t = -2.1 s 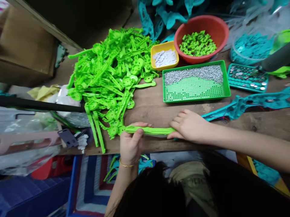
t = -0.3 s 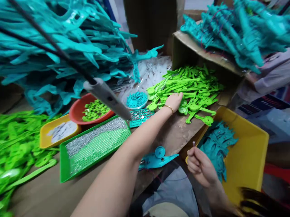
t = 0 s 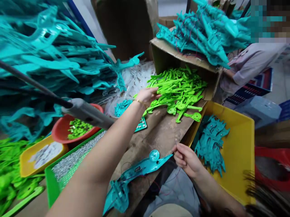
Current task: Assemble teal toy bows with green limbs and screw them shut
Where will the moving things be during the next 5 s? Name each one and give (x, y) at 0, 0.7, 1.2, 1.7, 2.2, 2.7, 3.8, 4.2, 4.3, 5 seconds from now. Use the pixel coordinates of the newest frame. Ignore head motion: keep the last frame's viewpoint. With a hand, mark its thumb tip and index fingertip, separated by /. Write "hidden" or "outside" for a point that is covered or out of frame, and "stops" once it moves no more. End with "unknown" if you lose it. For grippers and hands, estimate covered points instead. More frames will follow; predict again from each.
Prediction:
green limb half shell: (150, 104) (158, 146) (158, 143) (155, 147) (154, 145) (159, 133) (160, 132) (159, 139) stops
left hand: (159, 89)/(159, 89) (154, 163)/(153, 156) (156, 161)/(156, 150) (159, 162)/(161, 151) (158, 150)/(157, 150) (157, 136)/(160, 136) (159, 139)/(161, 138) (155, 141)/(154, 141) (154, 139)/(154, 139) (157, 140)/(159, 139)
right hand: (177, 146)/(174, 151) (171, 156)/(169, 154) (165, 156)/(164, 156) (164, 164)/(163, 162) (164, 150)/(164, 143) (162, 129)/(161, 128) (165, 132)/(159, 129) (162, 134)/(158, 130) (159, 136)/(156, 134) (161, 140)/(157, 138)

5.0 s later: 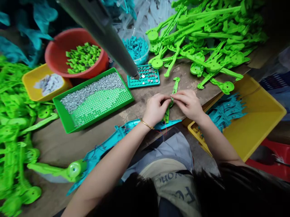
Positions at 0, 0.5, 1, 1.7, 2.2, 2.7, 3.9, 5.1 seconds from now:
left hand: (170, 100)/(171, 100) (169, 104)/(170, 105) (169, 105)/(172, 105) (168, 111)/(170, 106) (169, 111)/(170, 108) (168, 112)/(171, 108) (169, 112)/(171, 109) (168, 112)/(172, 106)
right hand: (175, 101)/(169, 98) (173, 105)/(170, 104) (174, 107)/(172, 106) (171, 104)/(172, 105) (174, 109)/(170, 105) (172, 102)/(170, 102) (174, 100)/(175, 102) (173, 100)/(171, 100)

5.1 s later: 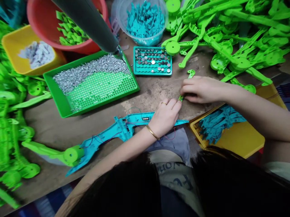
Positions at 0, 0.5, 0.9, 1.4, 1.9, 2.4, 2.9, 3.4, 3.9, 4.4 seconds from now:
green limb half shell: (181, 97) (182, 95) (181, 97) (180, 97) (182, 92) (182, 89) (178, 99) (178, 97) (178, 100) (176, 100)
left hand: (177, 110)/(180, 103) (177, 110)/(181, 103) (177, 110)/(180, 104) (179, 110)/(181, 106) (176, 110)/(181, 98) (176, 108)/(182, 96) (170, 117)/(168, 113) (173, 111)/(171, 111) (168, 115)/(168, 115) (150, 124)/(153, 117)
right hand: (185, 97)/(182, 96) (184, 98)/(186, 98) (185, 99)/(185, 98) (184, 96)/(185, 95) (186, 93)/(184, 93) (188, 96)/(183, 91) (187, 99)/(182, 95) (180, 105)/(175, 104) (177, 108)/(177, 106) (173, 107)/(174, 103)

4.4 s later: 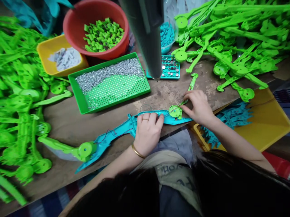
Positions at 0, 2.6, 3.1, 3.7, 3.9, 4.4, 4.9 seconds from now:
green limb half shell: (185, 99) (181, 98) stops
clear plastic blade: hidden outside (187, 100) (188, 98) (187, 98) (187, 99) (185, 100)
left hand: (161, 121)/(162, 115) (165, 123)/(160, 115) (182, 123)/(172, 108) (182, 124)/(172, 109) (182, 124)/(172, 109) (179, 124)/(178, 112) (177, 122)/(178, 112)
right hand: (181, 107)/(182, 103) outside/(230, 9) (186, 102)/(189, 101) (183, 102)/(189, 103) (182, 102)/(189, 103) (191, 76)/(191, 72) (190, 77)/(192, 72)

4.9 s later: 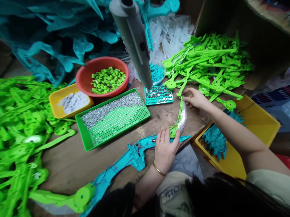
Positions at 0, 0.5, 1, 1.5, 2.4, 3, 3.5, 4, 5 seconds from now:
green limb half shell: (179, 118) (181, 120) (181, 119) (182, 119) (181, 123) (181, 123) (181, 123) (181, 123) hidden
clear plastic blade: (183, 118) (185, 120) (185, 120) (186, 119) (188, 123) stops
green limb cover shell: hidden hidden hidden hidden hidden hidden outside (188, 179) (183, 128)
left hand: (180, 141)/(179, 130) (180, 144)/(180, 133) (181, 143)/(180, 132) (181, 143)/(181, 133) (172, 155)/(173, 146) unknown
right hand: (182, 99)/(183, 95) (184, 101)/(188, 97) (226, 93)/(223, 92) (188, 102)/(186, 100) (207, 92)/(205, 91) (252, 59)/(248, 60) outside (186, 194)/(181, 169) (180, 147)/(172, 133)

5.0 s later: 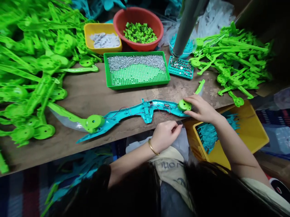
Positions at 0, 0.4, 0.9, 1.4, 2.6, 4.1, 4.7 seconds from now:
clear plastic blade: (201, 92) (201, 92) (201, 92) (201, 92) (201, 98) (206, 93) (206, 97)
green limb cover shell: (194, 98) (192, 97) (194, 96) (194, 94) (199, 94) (201, 91) (201, 95)
left hand: (181, 126)/(178, 132) (186, 127)/(182, 130) (188, 125)/(183, 129) (191, 116)/(188, 107) (193, 114)/(190, 107) (197, 102)/(191, 106) (189, 107)/(182, 103)
right hand: (185, 113)/(182, 100) (184, 114)/(180, 100) (185, 113)/(181, 99) (185, 113)/(182, 98) (209, 80)/(213, 75) (195, 97)/(195, 93) (194, 101)/(193, 94)

